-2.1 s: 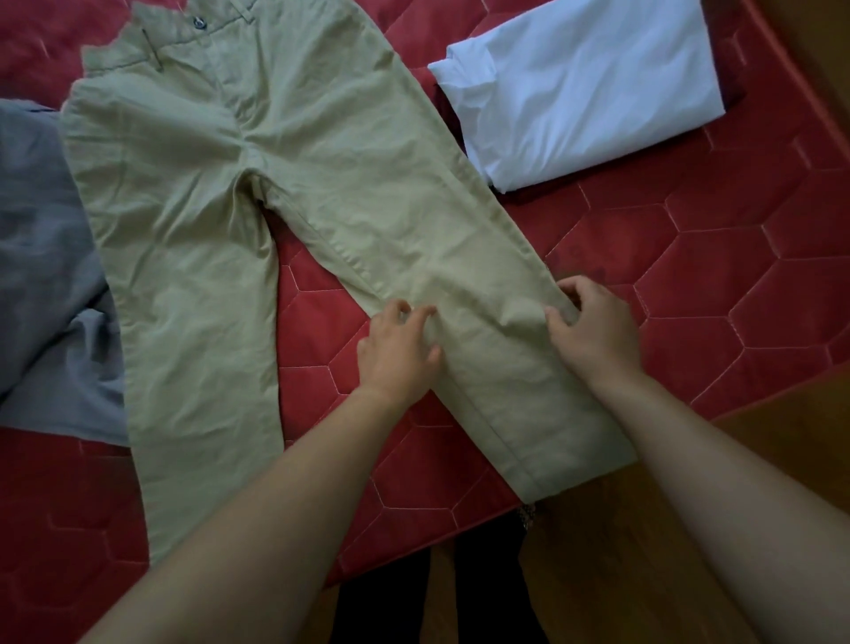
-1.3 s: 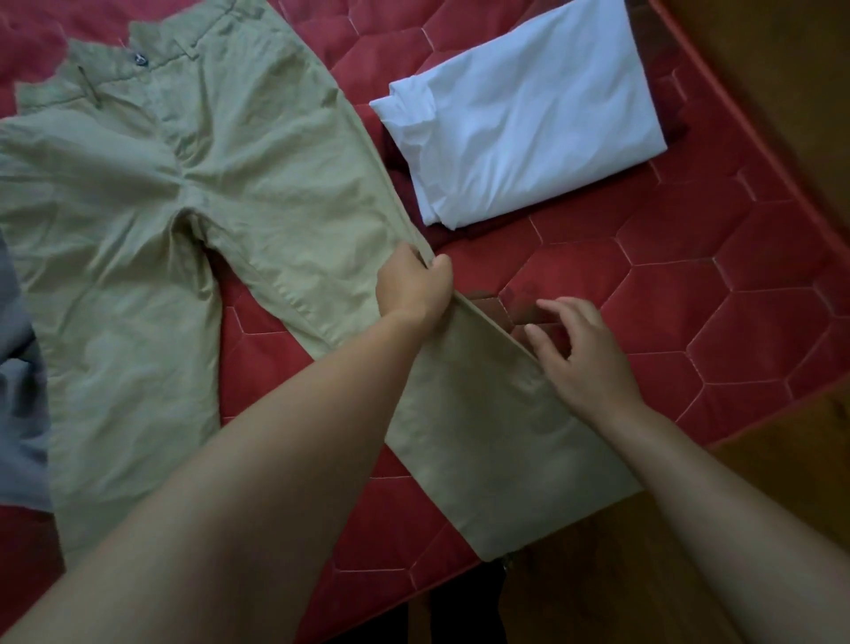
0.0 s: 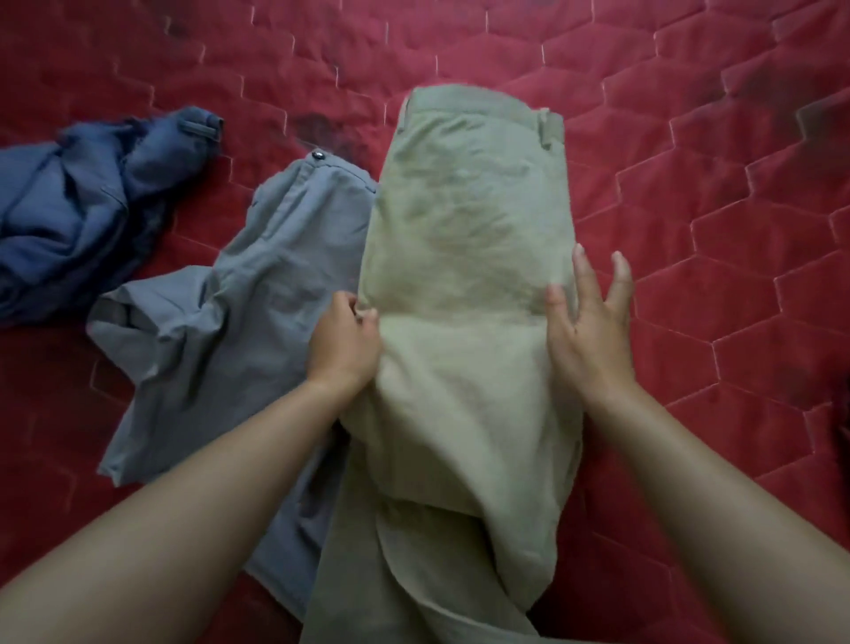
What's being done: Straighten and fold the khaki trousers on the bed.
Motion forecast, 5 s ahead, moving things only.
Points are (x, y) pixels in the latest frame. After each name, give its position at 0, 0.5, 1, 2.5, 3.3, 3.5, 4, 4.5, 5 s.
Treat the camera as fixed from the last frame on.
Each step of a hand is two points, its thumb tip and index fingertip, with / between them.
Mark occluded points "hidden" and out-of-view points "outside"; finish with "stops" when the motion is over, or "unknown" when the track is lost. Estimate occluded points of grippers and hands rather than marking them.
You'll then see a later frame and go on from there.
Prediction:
khaki trousers: (465, 372) (553, 323) (582, 322) (520, 506) (503, 566) (495, 562) (491, 610) (489, 575) (487, 587)
left hand: (370, 302)/(358, 300) (521, 156)/(474, 122) (517, 418)/(494, 366) (418, 588)/(427, 557) (370, 639)/(380, 586) outside/(358, 592) outside outside/(356, 609) outside
right hand: (550, 283)/(581, 241) (680, 172)/(726, 123) (655, 447)/(674, 419) outside outside outside outside outside outside

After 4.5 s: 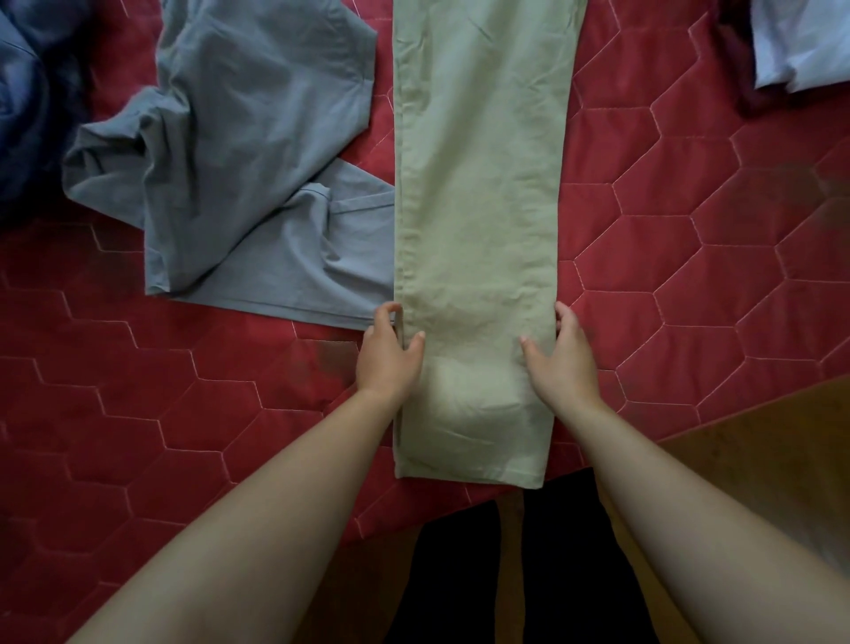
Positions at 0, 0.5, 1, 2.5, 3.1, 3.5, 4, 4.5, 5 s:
khaki trousers: (478, 199) (478, 200) (479, 210) outside (540, 19) (551, 93) (576, 61) (550, 104) (539, 74)
left hand: (421, 329)/(397, 304) (433, 369)/(406, 321) (413, 392)/(397, 362) (530, 13)/outside (497, 130)/(470, 127) (508, 238)/(483, 236) (517, 70)/(506, 80) (485, 62)/(452, 34) (460, 43)/(415, 6)
right hand: (524, 334)/(554, 302) (520, 341)/(556, 295) (522, 365)/(560, 325) outside (591, 96)/(629, 42) (632, 209)/(665, 149) (711, 67)/(728, 25) (580, 5)/outside outside

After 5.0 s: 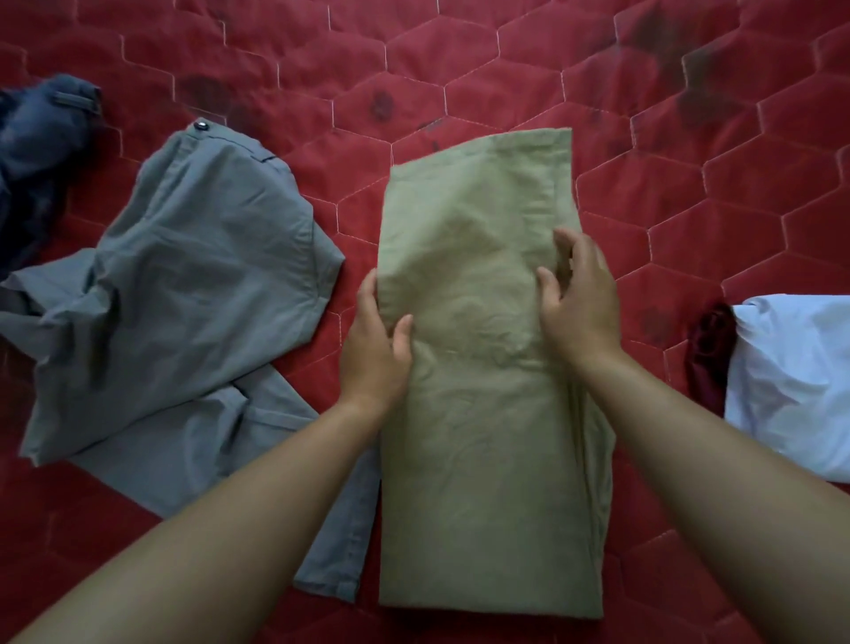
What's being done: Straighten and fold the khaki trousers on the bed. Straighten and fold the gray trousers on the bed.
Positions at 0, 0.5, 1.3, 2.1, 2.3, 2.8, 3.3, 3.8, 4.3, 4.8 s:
khaki trousers: (485, 372) (487, 381) (496, 446) (544, 519) (479, 390) (488, 403) (544, 466) (508, 477) (239, 438) (239, 438)
gray trousers: (186, 325) (186, 325) (186, 325) (186, 325) (186, 325) (186, 325) (186, 325) (186, 325) (186, 325) (191, 360)
left hand: (412, 313)/(376, 265) (439, 419)/(428, 364) (430, 617)/(438, 534) (385, 295)/(392, 267) (411, 305)/(380, 258) (438, 376)/(402, 323) (432, 389)/(437, 351) (417, 427)/(393, 378) (113, 373)/(84, 331) (86, 354)/(95, 345)
right hand: (544, 266)/(559, 225) (524, 403)/(553, 349) (524, 621)/(513, 553) (629, 283)/(640, 229) (535, 298)/(555, 250) (541, 379)/(570, 330) (617, 385)/(642, 327) (488, 422)/(518, 363) (175, 379)/(206, 322) (212, 345)/(233, 322)

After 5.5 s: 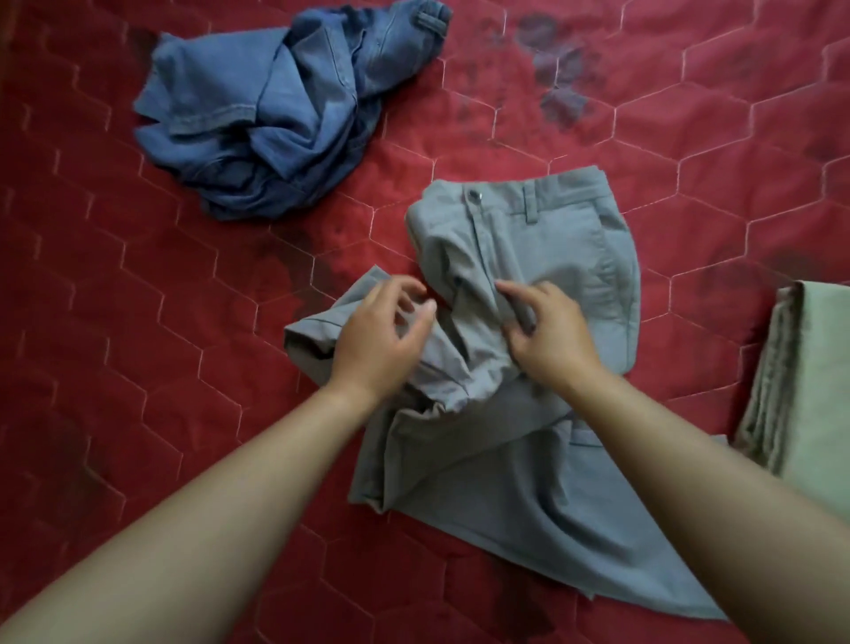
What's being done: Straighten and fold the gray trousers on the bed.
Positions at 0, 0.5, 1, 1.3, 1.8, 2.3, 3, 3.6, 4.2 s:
gray trousers: (491, 378) (539, 409) (572, 373) (565, 382) (566, 360) (510, 329) (506, 368) (564, 204) (529, 219)
left hand: (433, 303)/(425, 295) (500, 274)/(495, 264) (565, 200)/(566, 194) (553, 226)/(549, 210) (411, 160)/(411, 191) (459, 180)/(426, 106) (404, 267)/(366, 243) (436, 124)/(364, 62) (342, 290)/(337, 266)
right hand: (509, 321)/(499, 281) (569, 239)/(579, 217) (665, 232)/(682, 226) (655, 256)/(675, 221) (688, 174)/(682, 154) (595, 222)/(618, 177) (601, 355)/(639, 319) (766, 89)/outside (481, 336)/(508, 312)

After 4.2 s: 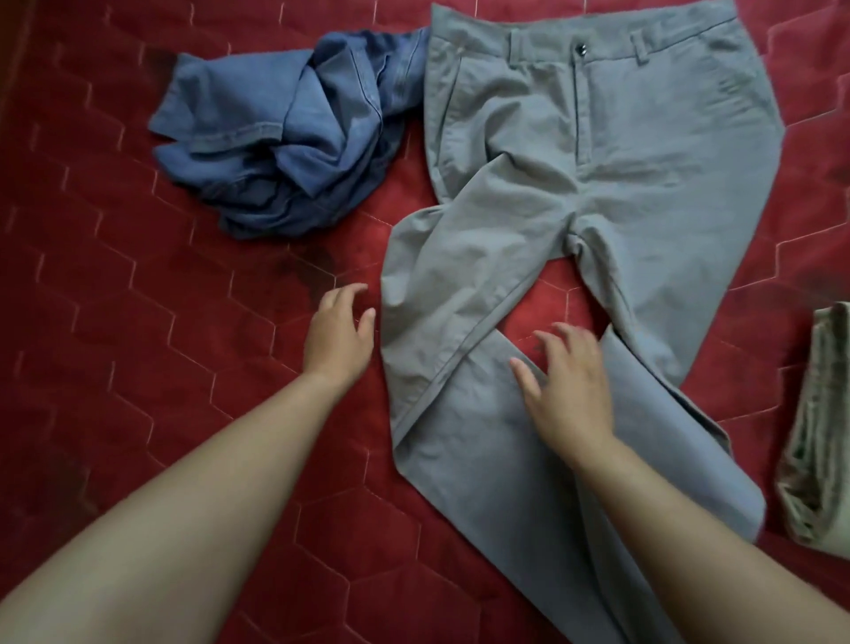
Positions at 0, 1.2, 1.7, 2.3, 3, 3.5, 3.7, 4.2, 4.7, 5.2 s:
gray trousers: (564, 239) (592, 344) (587, 329) (590, 338) (581, 377) (494, 466) (471, 491) (445, 481) (511, 443) (547, 391)
left hand: (368, 310)/(362, 285) (488, 350)/(476, 312) (503, 371)/(465, 322) (491, 347)/(489, 347) (484, 528)/(477, 494) outside outside/(268, 629) outside/(172, 622) (486, 607)/(479, 541) (595, 545)/(598, 505)
right hand: (516, 358)/(541, 333) (637, 411)/(685, 380) (662, 389)/(702, 374) (625, 437)/(634, 443) (693, 511)/(690, 501) outside outside outside/(433, 639) outside/(670, 606) (684, 566)/(719, 508)

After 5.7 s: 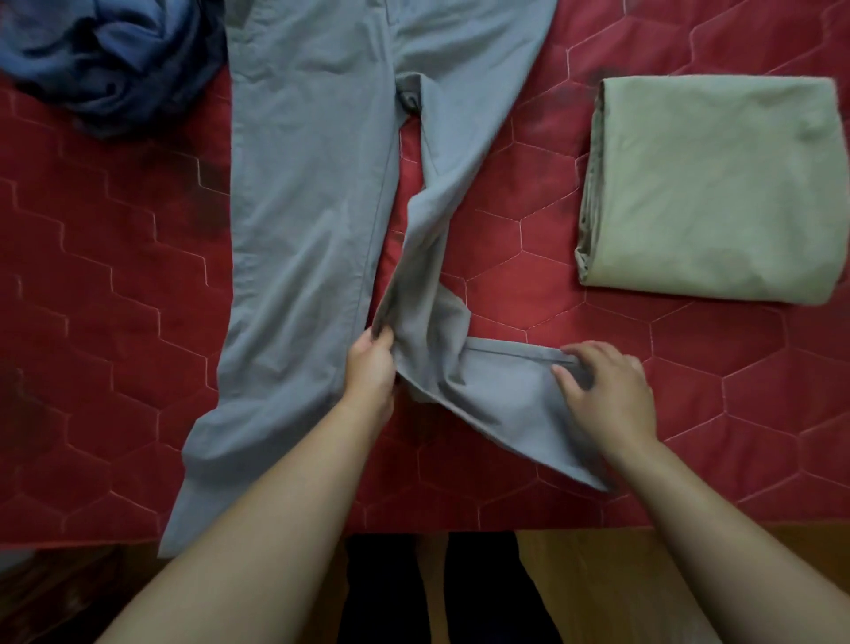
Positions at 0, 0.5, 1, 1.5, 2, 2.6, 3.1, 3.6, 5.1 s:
gray trousers: (365, 193) (355, 222) (373, 209) (435, 171) (415, 139) (412, 97) (422, 100) (374, 125) (300, 172)
left hand: (391, 326)/(403, 321) (385, 334)/(393, 336) (459, 347)/(443, 339) (456, 326)/(424, 304) (416, 155)/(404, 111) (394, 91)/(382, 58) (389, 97)/(381, 65) (346, 210)/(340, 177) (191, 127)/(198, 138)
right hand: (558, 367)/(563, 351) (507, 356)/(517, 360) (581, 395)/(594, 387) (606, 375)/(625, 358) (456, 166)/(467, 130) (435, 92)/(442, 54) (517, 76)/(562, 11) (536, 162)/(562, 144) (319, 160)/(337, 123)

